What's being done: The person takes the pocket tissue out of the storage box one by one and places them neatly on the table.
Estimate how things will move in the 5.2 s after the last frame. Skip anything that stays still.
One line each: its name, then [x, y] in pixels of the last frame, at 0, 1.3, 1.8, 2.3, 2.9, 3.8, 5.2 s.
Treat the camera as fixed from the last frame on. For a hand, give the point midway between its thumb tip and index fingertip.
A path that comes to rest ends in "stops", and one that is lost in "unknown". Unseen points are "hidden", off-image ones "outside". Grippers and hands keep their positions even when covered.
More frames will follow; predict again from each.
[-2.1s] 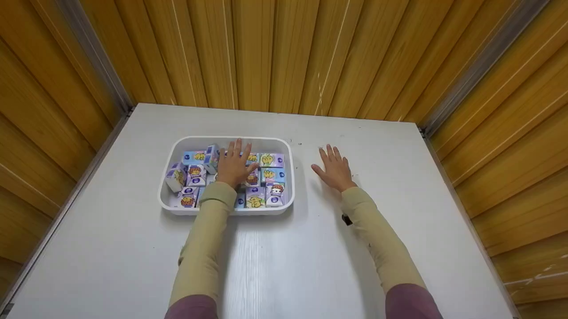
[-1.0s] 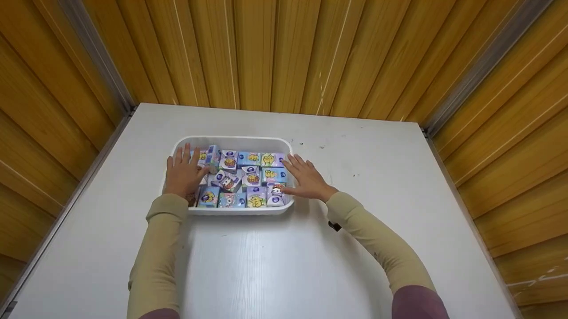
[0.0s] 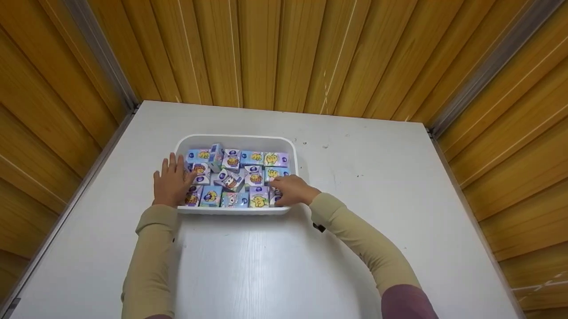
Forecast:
purple tissue pack with white and red cartoon: [276, 195] [276, 197] [276, 196] [278, 194] [290, 159] [314, 162] [312, 164]
right hand: [275, 198] [275, 194] [274, 193] [282, 186] [303, 160] [326, 167] [325, 172]

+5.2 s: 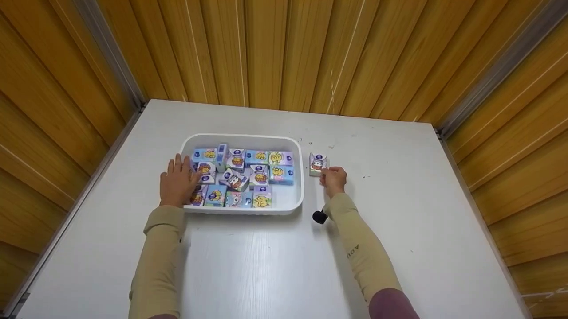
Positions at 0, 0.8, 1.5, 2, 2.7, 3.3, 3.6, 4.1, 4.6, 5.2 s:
lilac tissue pack with yellow cartoon: [262, 198] [262, 198] [262, 198] [262, 198] [260, 198] [261, 197] [262, 194] [268, 181] [287, 163] [317, 155]
right hand: [330, 172] [313, 152] [276, 179] [273, 187] [273, 189] [274, 191] [272, 191] [277, 176] [298, 158] [329, 153]

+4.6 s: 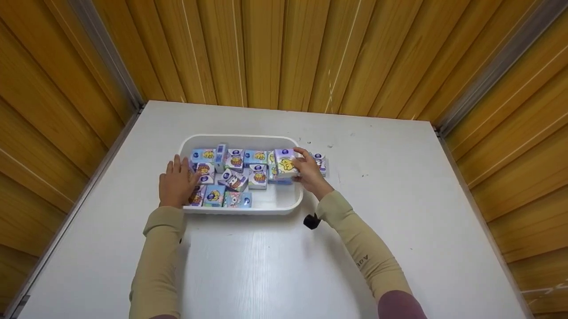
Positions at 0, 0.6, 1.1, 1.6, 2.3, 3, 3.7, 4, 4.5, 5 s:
lilac tissue pack with yellow cartoon: [286, 162] [315, 154] [334, 157] [338, 163] [333, 163] stops
right hand: [297, 157] [328, 152] [346, 159] [350, 169] [347, 169] [345, 170] [327, 156] [311, 153] [282, 169] [270, 180]

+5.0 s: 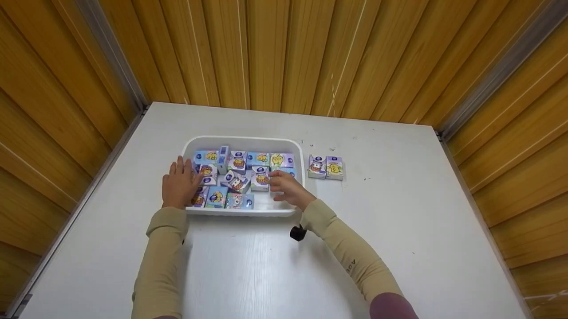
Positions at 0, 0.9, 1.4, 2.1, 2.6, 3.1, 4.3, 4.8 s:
purple tissue pack with orange cartoon: [260, 178] [259, 178] [257, 177] [257, 177] [261, 182] [266, 176] [320, 150] [338, 154]
right hand: [272, 182] [269, 183] [270, 182] [265, 184] [270, 189] [278, 179] [333, 157] [352, 161]

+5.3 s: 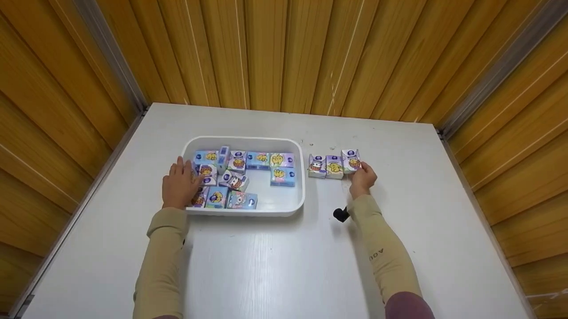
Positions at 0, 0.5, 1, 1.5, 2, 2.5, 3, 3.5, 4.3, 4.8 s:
right hand: [364, 169] [366, 174] [362, 173] [363, 169] [350, 159] [321, 158] [282, 174] [260, 189] [257, 195] [252, 198]

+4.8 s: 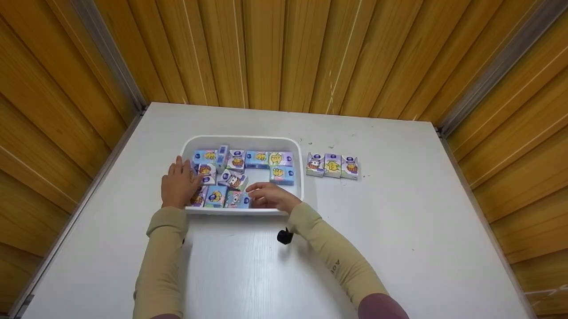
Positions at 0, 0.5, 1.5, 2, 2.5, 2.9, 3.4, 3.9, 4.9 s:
blue tissue pack with white and pink cartoon: [238, 200] [239, 201] [246, 196] [254, 185] [258, 185] [267, 181] [288, 169] [318, 162] [366, 164]
right hand: [251, 196] [251, 200] [258, 189] [267, 176] [272, 176] [279, 175] [301, 163] [329, 154] [376, 159]

